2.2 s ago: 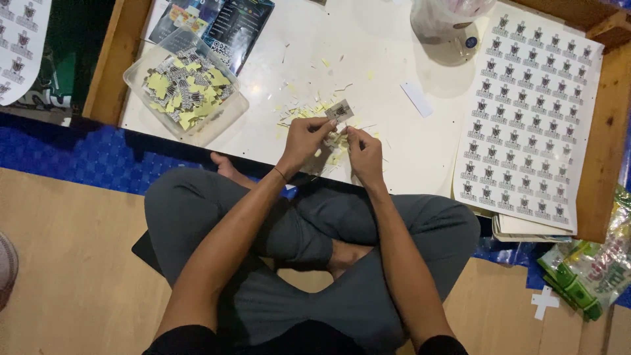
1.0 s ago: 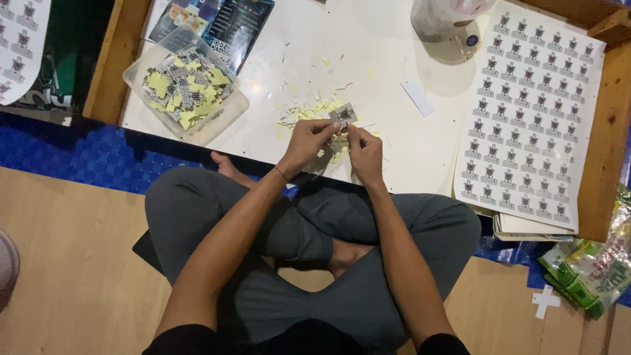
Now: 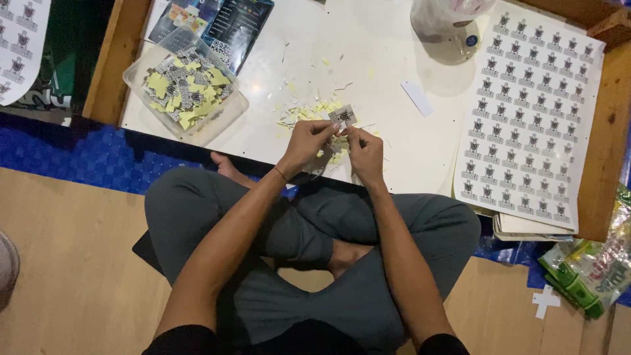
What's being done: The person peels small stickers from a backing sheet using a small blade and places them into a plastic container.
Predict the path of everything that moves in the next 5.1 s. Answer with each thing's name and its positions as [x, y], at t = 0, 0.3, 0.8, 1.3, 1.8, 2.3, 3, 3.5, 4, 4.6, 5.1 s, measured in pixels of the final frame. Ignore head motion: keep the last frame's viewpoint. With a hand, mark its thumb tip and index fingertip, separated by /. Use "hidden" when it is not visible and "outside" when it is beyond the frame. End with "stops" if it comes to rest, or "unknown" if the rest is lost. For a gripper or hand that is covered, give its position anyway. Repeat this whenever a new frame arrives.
small printed logo sticker: [343, 116] [339, 111] [342, 112] [336, 124] [341, 128] [343, 134] [336, 121] [336, 121] stops
small black snips (cutting blade): [347, 132] [343, 131] [354, 131] [355, 129] [357, 129] [362, 131] [344, 138] stops
left hand: [336, 124]/[339, 125] [335, 119]/[335, 121] [337, 121]/[334, 118] [342, 132]/[342, 123] [343, 128]/[347, 126] [346, 136]/[347, 128] [337, 121]/[335, 122] stops
right hand: [348, 125]/[340, 135] [345, 126]/[341, 128] [345, 131]/[347, 131] [346, 129]/[348, 127] [352, 130]/[351, 133] [354, 131]/[354, 134] [346, 132]/[339, 140] [349, 128]/[344, 148] stops

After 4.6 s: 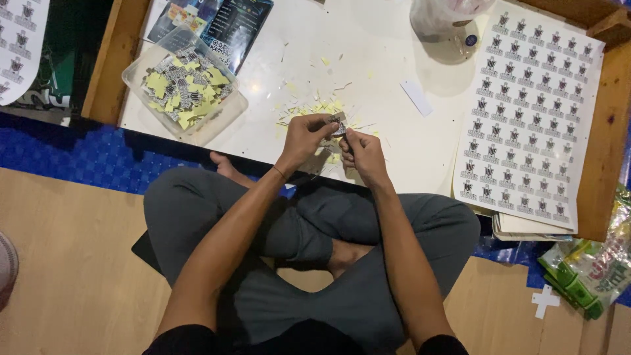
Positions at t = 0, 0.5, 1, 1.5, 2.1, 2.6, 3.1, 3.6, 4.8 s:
left hand: [336, 122]/[336, 116] [338, 124]/[337, 117] [336, 125]/[336, 122] [337, 125]/[336, 129] [337, 121]/[338, 118] [335, 120]/[336, 116] [334, 121]/[337, 118] stops

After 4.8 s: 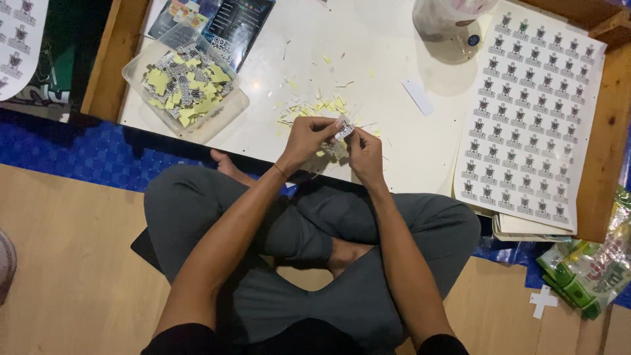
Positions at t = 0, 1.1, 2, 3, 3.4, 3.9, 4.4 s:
small printed logo sticker: [343, 127] [343, 125] [339, 123] [337, 121] [337, 121] [340, 122] [335, 113]
small black snips (cutting blade): [350, 135] [354, 130] [364, 127] [347, 130] [347, 130] [354, 129] [346, 130]
left hand: [341, 122]/[341, 120] [340, 126]/[341, 123] [342, 130]/[339, 132] [338, 123]/[335, 132] [337, 122]/[335, 132] [338, 120]/[337, 129] [336, 121]/[331, 130]
right hand: [353, 127]/[346, 148] [344, 129]/[344, 130] [353, 125]/[351, 132] [351, 123]/[341, 137] [348, 125]/[340, 139] [346, 128]/[346, 132] [348, 125]/[339, 137]

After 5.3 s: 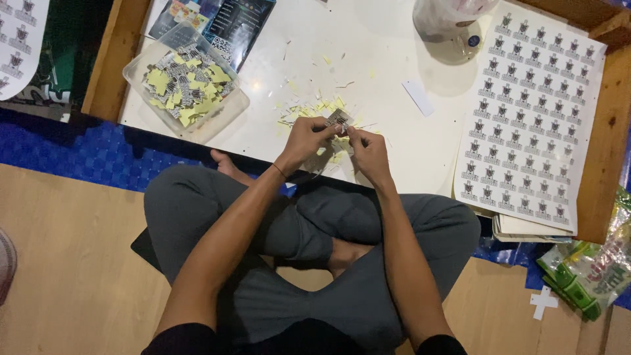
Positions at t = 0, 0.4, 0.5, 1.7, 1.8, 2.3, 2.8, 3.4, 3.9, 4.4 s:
small printed logo sticker: [339, 119] [340, 121] [340, 120] [354, 119] [352, 120] [344, 122] [336, 114] [338, 117] [338, 116] [350, 123]
small black snips (cutting blade): [348, 134] [348, 136] [348, 136] [372, 127] [369, 128] [362, 130] [345, 131] [346, 134] [348, 135] [362, 135]
left hand: [338, 125]/[336, 132] [338, 126]/[335, 135] [338, 126]/[336, 135] [347, 141]/[348, 136] [346, 140]/[344, 134] [347, 135]/[343, 134] [338, 116]/[339, 120] stops
right hand: [349, 129]/[351, 152] [349, 128]/[353, 153] [348, 128]/[353, 152] [360, 122]/[361, 127] [358, 123]/[358, 129] [350, 126]/[351, 135] [353, 126]/[340, 134] [350, 126]/[341, 140] [348, 128]/[341, 141] [347, 129]/[348, 133]

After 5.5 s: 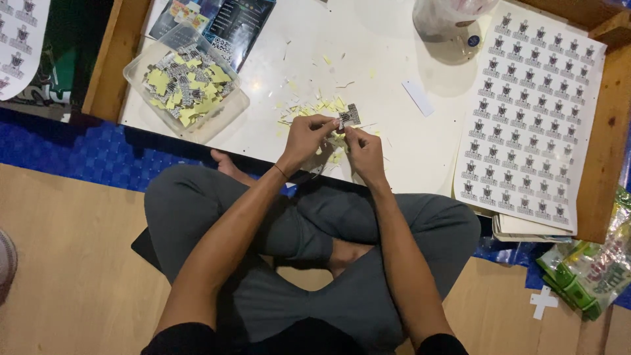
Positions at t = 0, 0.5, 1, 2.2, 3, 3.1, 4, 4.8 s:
small printed logo sticker: [348, 116] [349, 117] [350, 119] [340, 113] [340, 114] [340, 114] [335, 116] [337, 121]
small black snips (cutting blade): [344, 132] [345, 132] [363, 133] [345, 132] stops
right hand: [346, 127]/[346, 151] [345, 128]/[340, 142] [350, 125]/[349, 125] [352, 124]/[340, 136] [351, 123]/[342, 136] [352, 124]/[342, 137] [354, 125]/[343, 138] [350, 124]/[347, 152]

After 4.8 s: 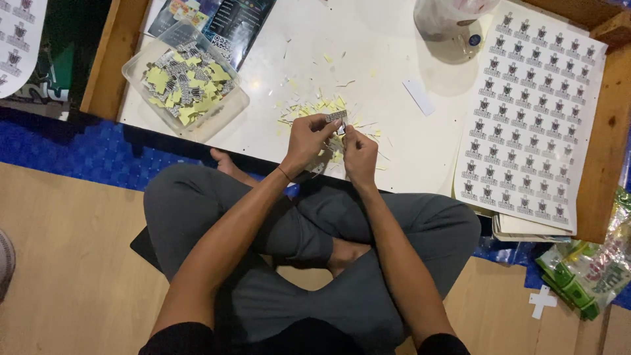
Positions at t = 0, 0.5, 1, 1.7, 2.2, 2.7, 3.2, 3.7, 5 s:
small black snips (cutting blade): [345, 131] [346, 131] [347, 130] [346, 131] [345, 131] [358, 128] [362, 126] [344, 130] [356, 131]
left hand: [336, 122]/[334, 123] [338, 124]/[336, 124] [338, 125]/[336, 129] [339, 126]/[335, 131] [338, 125]/[334, 129] [348, 133]/[345, 131] [343, 123]/[343, 129] [338, 118]/[338, 121] [339, 121]/[338, 118]
right hand: [351, 124]/[347, 152] [351, 125]/[345, 152] [353, 125]/[347, 149] [351, 127]/[344, 151] [351, 126]/[345, 151] [352, 126]/[350, 127] [354, 125]/[352, 128] [349, 123]/[340, 139] [349, 122]/[346, 123]

